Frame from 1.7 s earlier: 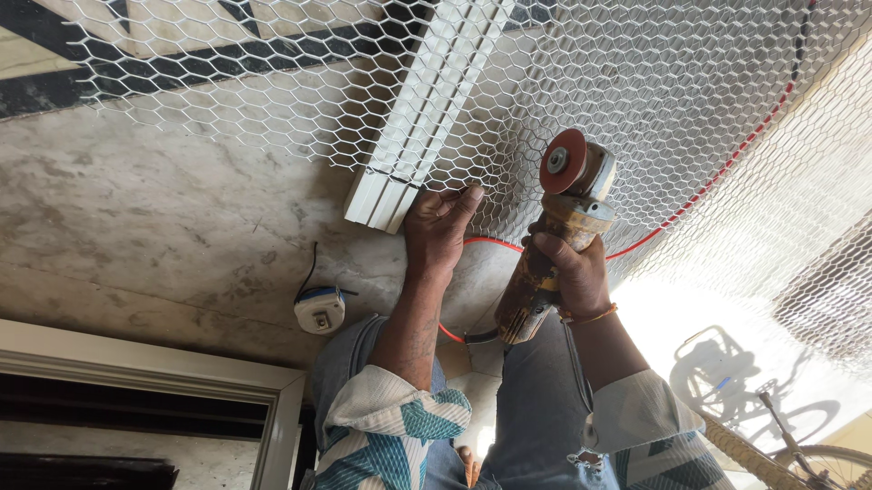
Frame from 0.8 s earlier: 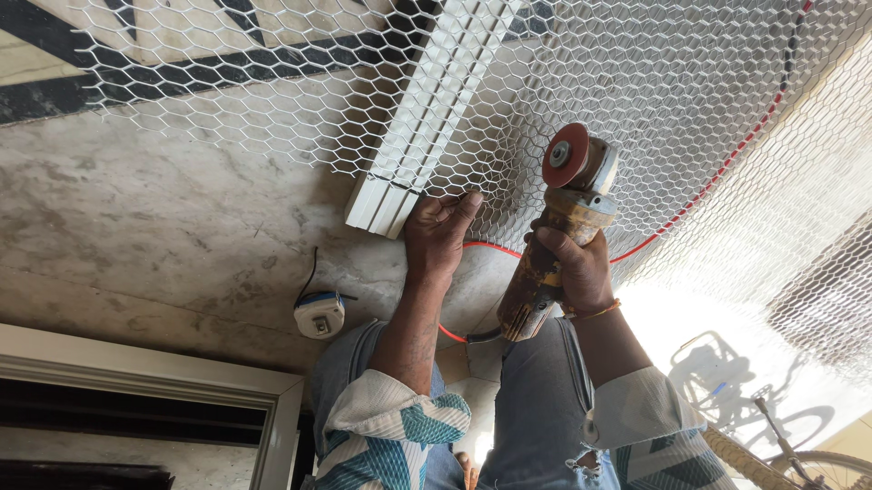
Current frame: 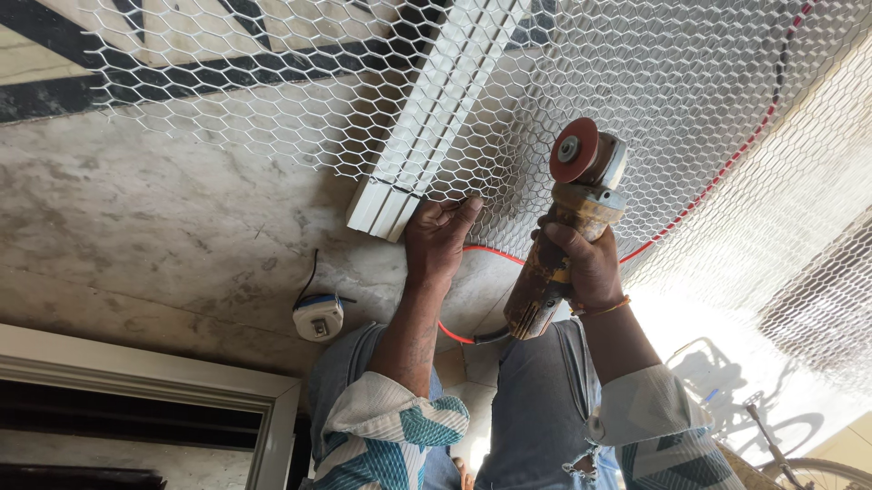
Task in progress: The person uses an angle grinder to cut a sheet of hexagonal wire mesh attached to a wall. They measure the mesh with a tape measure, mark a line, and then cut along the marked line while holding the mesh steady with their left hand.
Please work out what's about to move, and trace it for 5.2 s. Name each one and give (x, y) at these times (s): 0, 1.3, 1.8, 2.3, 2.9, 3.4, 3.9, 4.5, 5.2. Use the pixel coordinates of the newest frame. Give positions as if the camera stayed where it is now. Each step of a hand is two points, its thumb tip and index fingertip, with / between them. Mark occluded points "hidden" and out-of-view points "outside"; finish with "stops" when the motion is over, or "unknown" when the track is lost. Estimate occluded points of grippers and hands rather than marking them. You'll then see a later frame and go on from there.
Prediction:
yellow angle grinder with red disc: (567, 230) (566, 221) (567, 223) (575, 209) (576, 204) (577, 199) (582, 191) (584, 184) (593, 169)
hexagonal wire mesh sheet: (511, 87) (516, 80) (516, 77) (519, 69) (521, 64) (522, 63) (524, 59) (524, 50) (526, 49)
right hand: (556, 229)/(554, 207) (556, 219)/(555, 200) (556, 221)/(555, 200) (566, 207)/(563, 187) (566, 201)/(565, 182) (568, 196)/(564, 182) (575, 186)/(572, 168) (580, 177)/(574, 164) (591, 157)/(582, 148)

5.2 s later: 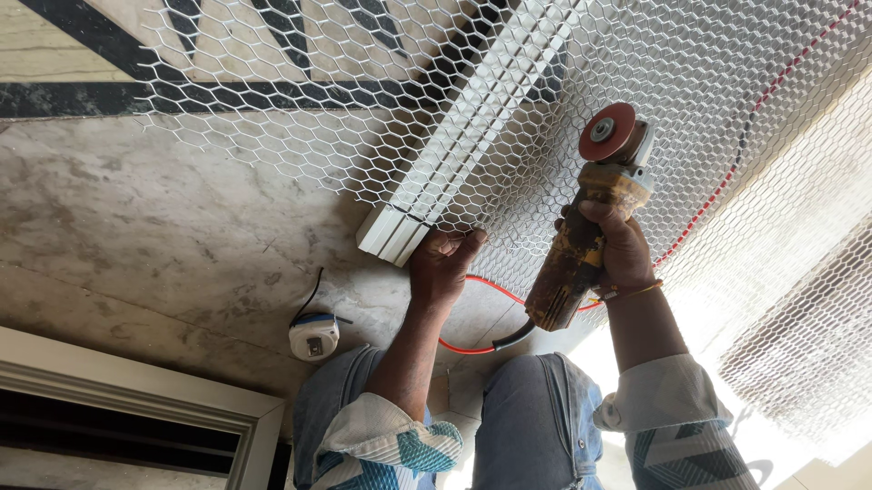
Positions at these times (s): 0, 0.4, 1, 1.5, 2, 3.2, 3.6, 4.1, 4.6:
yellow angle grinder with red disc: (590, 218) (593, 211) (598, 204) (605, 195) (609, 185) (628, 153) (630, 149) (644, 129) (651, 116)
hexagonal wire mesh sheet: (540, 109) (541, 109) (542, 109) (543, 106) (543, 104) (558, 92) (561, 89) (562, 87) (567, 79)
right hand: (590, 207)/(580, 197) (592, 201)/(582, 191) (596, 191)/(585, 187) (604, 182)/(598, 170) (607, 170)/(598, 162) (628, 134)/(617, 127) (631, 130)/(620, 125) (644, 110)/(629, 107) (650, 94)/(636, 93)

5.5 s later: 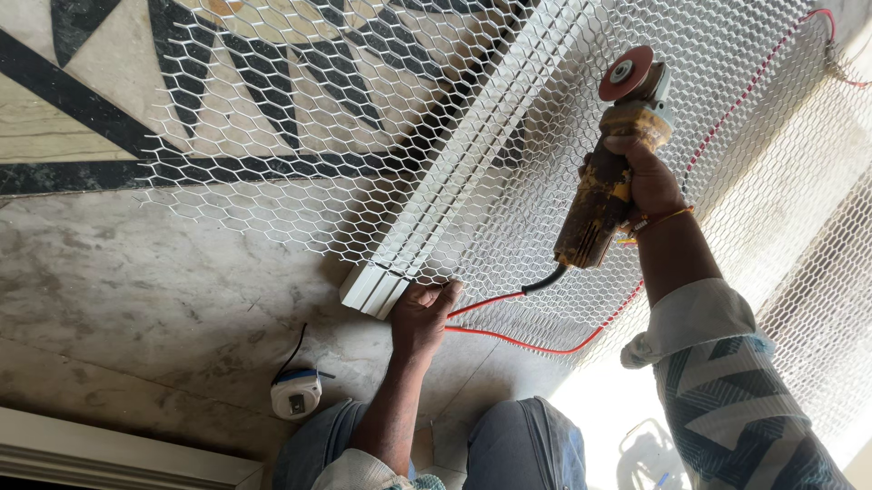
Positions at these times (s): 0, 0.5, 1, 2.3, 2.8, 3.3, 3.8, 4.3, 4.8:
yellow angle grinder with red disc: (612, 158) (612, 154) (628, 131) (681, 138) (669, 388) (635, 454) (626, 470) outside outside
hexagonal wire mesh sheet: (531, 146) (530, 147) (530, 148) (520, 144) (508, 149) (471, 164) (434, 165) (428, 165) (419, 164)
left hand: (462, 274)/(459, 267) (462, 273)/(460, 268) (461, 274)/(459, 268) (464, 275)/(461, 268) (479, 287)/(475, 285) (446, 309)/(445, 307) (435, 352)/(440, 346) (472, 421)/(483, 404) (386, 402)/(394, 392)
right hand: (607, 134)/(595, 130) (606, 130)/(593, 127) (618, 103)/(604, 101) (681, 106)/(655, 91) (689, 392)/(642, 342) (654, 467)/(605, 396) (650, 489)/(592, 411) outside/(663, 441) outside/(681, 479)

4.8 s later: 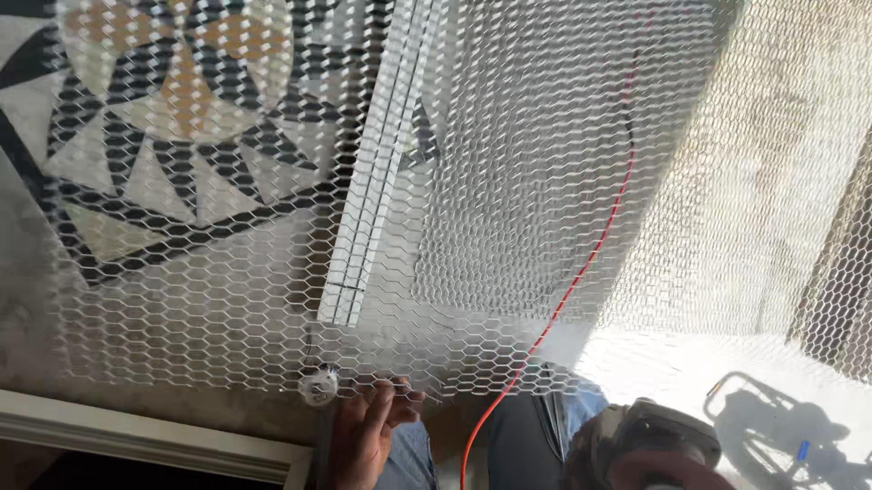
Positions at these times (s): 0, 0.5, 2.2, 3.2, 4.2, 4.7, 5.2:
yellow angle grinder with red disc: (638, 463) (575, 417) (485, 171) (460, 155) (452, 148) (451, 138) (447, 127)
hexagonal wire mesh sheet: (402, 184) (449, 165) stops
left hand: (382, 390)/(391, 382) (380, 385)/(377, 374) (200, 80)/(122, 69) (181, 78)/(111, 73) (167, 75)/(103, 69) (167, 70)/(102, 63) (163, 66)/(98, 61)
right hand: outside/(651, 407) (593, 441)/(554, 363) (473, 165)/(475, 155) (448, 149)/(452, 149) (438, 144)/(446, 145) (437, 133)/(445, 134) (434, 120)/(441, 121)

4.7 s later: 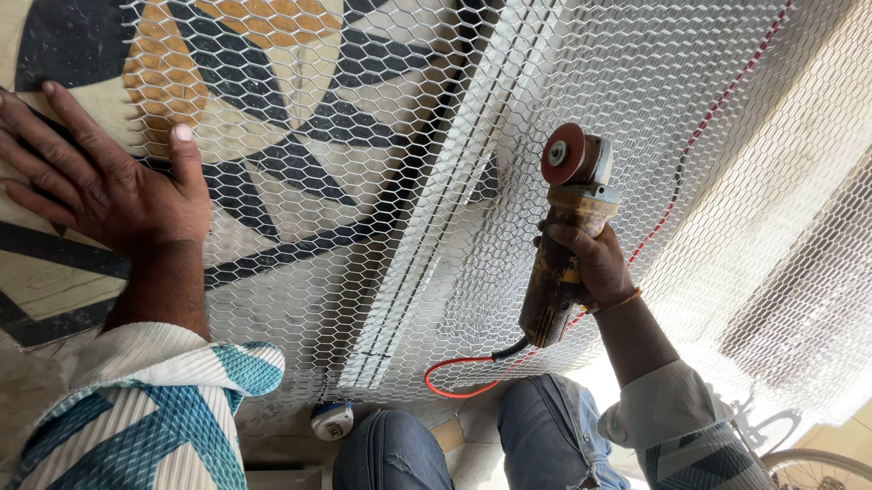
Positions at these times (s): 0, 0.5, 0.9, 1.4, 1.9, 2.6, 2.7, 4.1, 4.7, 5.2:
yellow angle grinder with red disc: (568, 235) (568, 225) (568, 218) (569, 217) (569, 212) (574, 205) (575, 200) (588, 161) (593, 156) (604, 132)
left hand: (184, 114)/(43, 76) (176, 107)/(35, 73) (176, 113)/(33, 75) (177, 115)/(29, 75) (174, 116)/(33, 78) (166, 113)/(23, 74) (167, 114)/(21, 70) (170, 112)/(24, 69) (165, 113)/(27, 76) (163, 109)/(24, 75)
right hand: (557, 232)/(552, 218) (559, 218)/(553, 205) (559, 213)/(553, 200) (558, 211)/(553, 199) (561, 206)/(554, 194) (566, 194)/(559, 183) (567, 191)/(560, 180) (580, 152)/(574, 142) (582, 140)/(576, 132) (591, 114)/(583, 110)

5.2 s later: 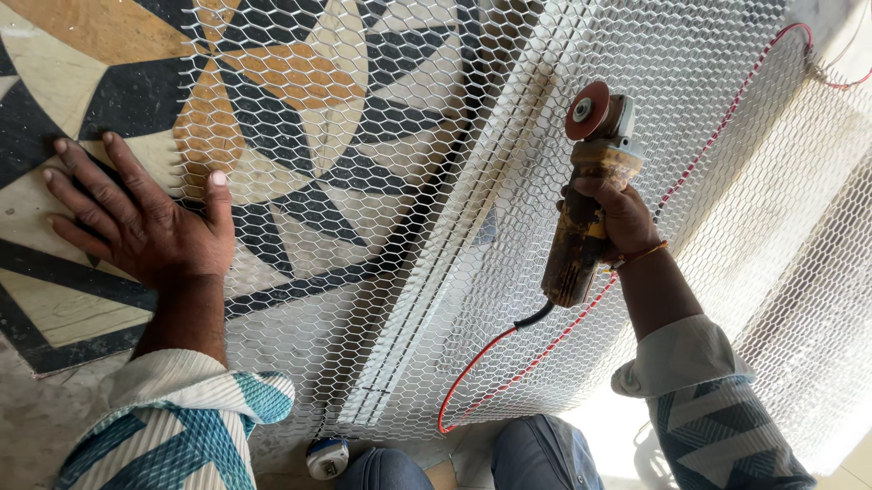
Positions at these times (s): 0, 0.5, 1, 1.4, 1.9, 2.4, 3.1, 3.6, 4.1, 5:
yellow angle grinder with red disc: (591, 195) (597, 179) (604, 163) (605, 153) (611, 145) (619, 134) (624, 110) (626, 107) (628, 103) (769, 284)
left hand: (218, 166)/(105, 136) (220, 166)/(103, 133) (220, 165)/(103, 133) (220, 169)/(103, 134) (218, 168)/(102, 135) (215, 170)/(100, 136) (213, 170)/(100, 136) (213, 167)/(98, 135) (215, 169)/(98, 132) (219, 178)/(118, 149)
right hand: (580, 180)/(573, 175) (586, 162)/(578, 157) (590, 142)/(582, 137) (590, 130)/(582, 128) (594, 117)/(583, 118) (600, 107)/(588, 110) (597, 72)/(583, 78) (599, 72)/(586, 78) (606, 68)/(589, 72) (781, 271)/(731, 253)

